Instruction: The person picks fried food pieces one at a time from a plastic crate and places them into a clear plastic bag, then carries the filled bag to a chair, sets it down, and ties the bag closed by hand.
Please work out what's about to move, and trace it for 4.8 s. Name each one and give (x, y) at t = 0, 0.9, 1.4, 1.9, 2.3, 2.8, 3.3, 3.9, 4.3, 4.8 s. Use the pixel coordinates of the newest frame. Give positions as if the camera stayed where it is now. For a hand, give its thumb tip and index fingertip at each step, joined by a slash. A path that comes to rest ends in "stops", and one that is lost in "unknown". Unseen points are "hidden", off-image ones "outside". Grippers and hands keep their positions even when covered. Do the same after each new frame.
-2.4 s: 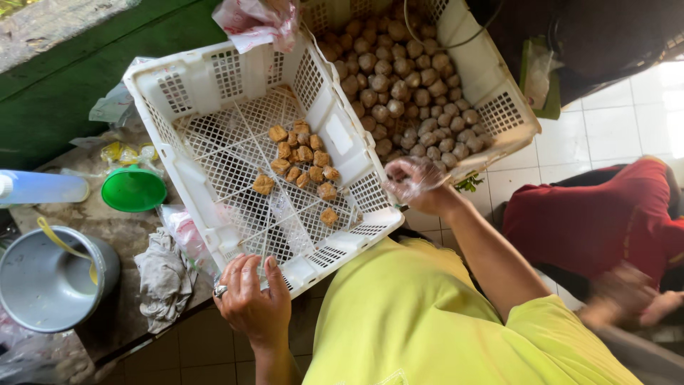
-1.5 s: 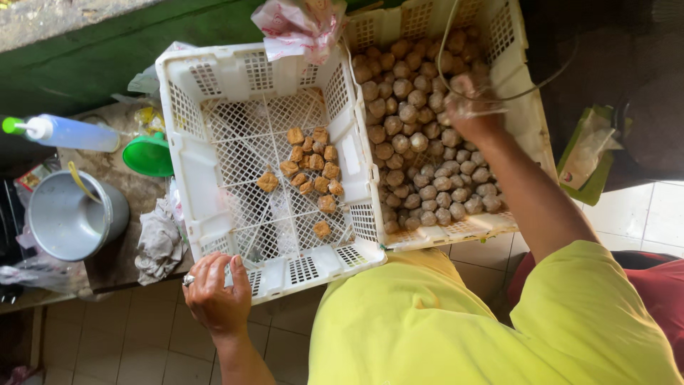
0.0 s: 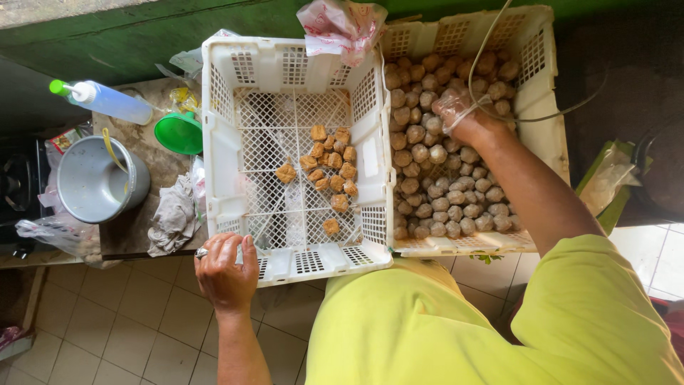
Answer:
white plastic bag with red print: (187, 63) (187, 63) hidden hidden hidden (238, 25) (194, 136) (153, 267) (136, 237) (178, 193)
left hand: (247, 237)/(241, 240) (257, 230)/(250, 234) (248, 237)/(240, 240) (199, 299)/(197, 297) (119, 232)/(107, 223) (117, 52)/(123, 45) (183, 227)/(185, 235) (206, 275)/(207, 269) (198, 263)/(198, 266) (197, 263)/(192, 285)
right hand: (456, 121)/(439, 113) (444, 118)/(447, 98) (435, 131)/(441, 108) (383, 221)/(388, 219) (376, 222)/(381, 221) (372, 218)/(376, 209) (327, 237)/(334, 227) (346, 258)/(343, 261) (351, 259)/(349, 261) (351, 255)/(349, 258)

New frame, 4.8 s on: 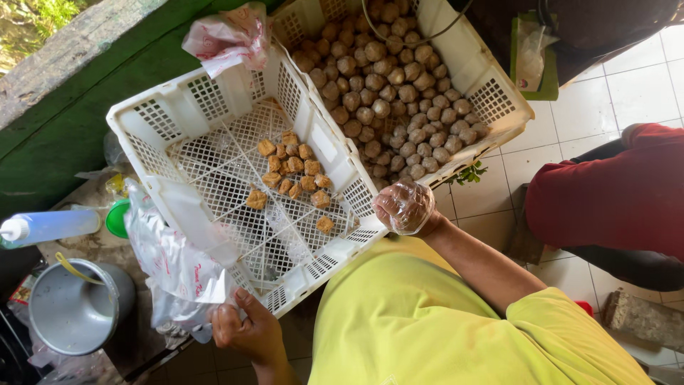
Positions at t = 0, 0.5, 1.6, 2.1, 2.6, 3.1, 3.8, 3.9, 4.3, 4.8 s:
white plastic bag with red print: (176, 262) (179, 272) (197, 252) (191, 266) (192, 260) outside (9, 364) (52, 363) outside (283, 384)
left hand: (237, 289)/(244, 313) (237, 289)/(245, 317) (250, 273)/(256, 288) (246, 282)/(254, 300) (252, 283)/(255, 296) outside (94, 348)/(100, 341) (118, 377)/(122, 354) outside outside
right hand: (378, 199)/(378, 201) (424, 138)/(418, 127) (384, 127)/(374, 122) (442, 94)/(437, 86) (425, 126)/(407, 118) (391, 178)/(388, 167) (371, 200)/(368, 187) (369, 202)/(366, 190) (357, 213)/(358, 200) (381, 209)/(381, 197)

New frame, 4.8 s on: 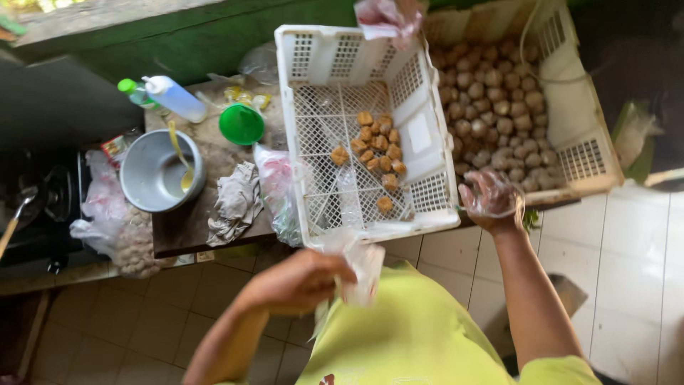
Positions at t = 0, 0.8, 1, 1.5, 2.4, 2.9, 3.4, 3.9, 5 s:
white plastic bag with red print: (353, 265) (281, 0) (345, 12) (318, 24) stops
clear bag of fried pieces: (308, 284) (308, 284) (308, 284) (308, 284) (308, 284) (308, 284) (308, 284) (310, 286) (378, 303)
clear bag of fried pieces: (300, 254) (300, 254) (300, 254) (300, 254) (300, 254) (300, 254) (300, 254) (300, 262) (476, 361)
left hand: (327, 288)/(348, 282) outside (348, 9)/outside (315, 28)/(304, 2) (318, 381)/(319, 375) outside (276, 309)/(273, 318) (286, 297)/(289, 297) (421, 370)/(423, 367)
right hand: (462, 187)/(469, 176) (458, 161)/(464, 149) (454, 162)/(460, 151) (466, 173)/(471, 164) (506, 200)/(508, 188) (302, 285)/(306, 276) (287, 252)/(291, 245) (280, 276)/(282, 274) outside

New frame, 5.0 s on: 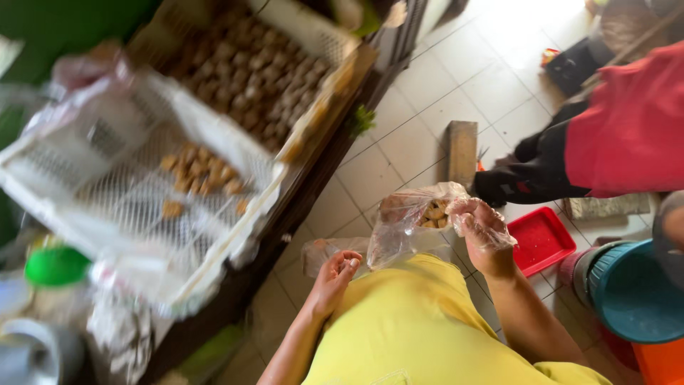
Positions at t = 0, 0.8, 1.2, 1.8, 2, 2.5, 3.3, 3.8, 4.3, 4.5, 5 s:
clear bag of fried pieces: (333, 257) (411, 106) (403, 98) (448, 77) (455, 77) (468, 22) outside outside outside outside outside
clear bag of fried pieces: (417, 219) (472, 169) (495, 153) (532, 111) (535, 109) (548, 77) outside outside outside outside outside
left hand: (356, 261)/(360, 259) (438, 51)/(440, 61) (459, 27)/(458, 37) outside outside outside outside outside outside outside outside
right hand: (465, 219)/(454, 212) (523, 135)/(519, 135) (553, 92)/(545, 95) (660, 39)/(632, 45) (656, 25)/(626, 35) outside outside outside outside outside outside

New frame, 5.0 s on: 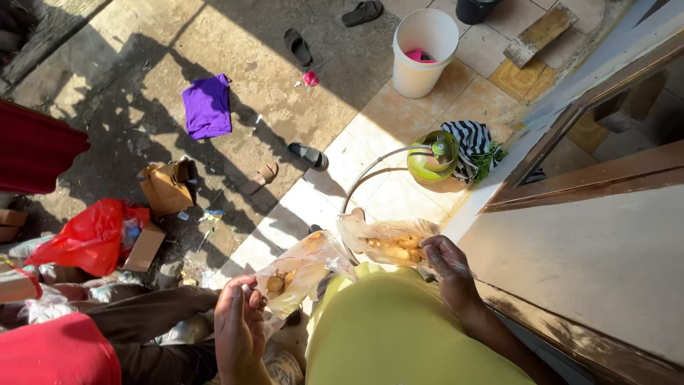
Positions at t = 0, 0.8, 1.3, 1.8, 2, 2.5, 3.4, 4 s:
clear bag of fried pieces: (299, 273) (271, 72) outside outside outside outside outside outside
clear bag of fried pieces: (390, 242) (405, 67) outside outside outside outside outside outside
left hand: (237, 288)/(251, 281) (236, 10)/(245, 15) outside outside outside outside outside outside
right hand: (428, 251)/(424, 249) (449, 55)/(445, 59) outside outside outside outside outside outside

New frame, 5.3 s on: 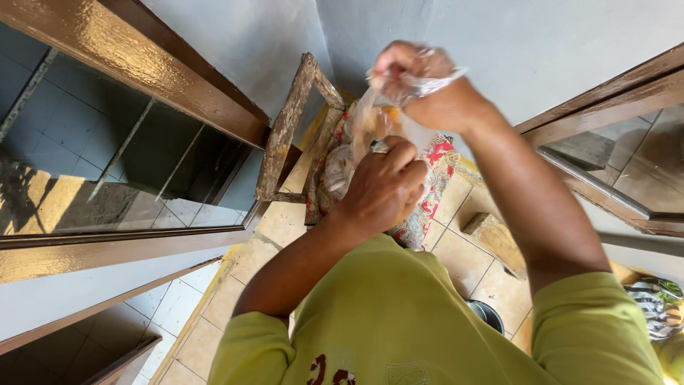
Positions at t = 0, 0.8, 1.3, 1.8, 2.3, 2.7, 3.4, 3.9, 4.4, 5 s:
clear bag of fried pieces: (376, 123) (355, 145) (359, 146) (366, 143) (365, 141) (367, 148) (371, 152) (369, 151) (366, 147) (352, 142)
left hand: (414, 182)/(411, 177) (381, 142)/(380, 143) (377, 161)/(378, 147) (367, 149)/(364, 145) (371, 160)/(373, 151) (354, 161)/(355, 160) (371, 168)/(364, 175) (369, 167)/(376, 152) (395, 170)/(399, 167) (372, 160)/(372, 152)
right hand: (377, 85)/(382, 78) (384, 166)/(382, 160) (372, 169)/(371, 165) (383, 156)/(383, 151) (377, 162)/(382, 154) (393, 171)/(392, 165) (360, 170)/(360, 166) (369, 174)/(365, 171) (384, 168)/(384, 166) (364, 165)/(363, 147)

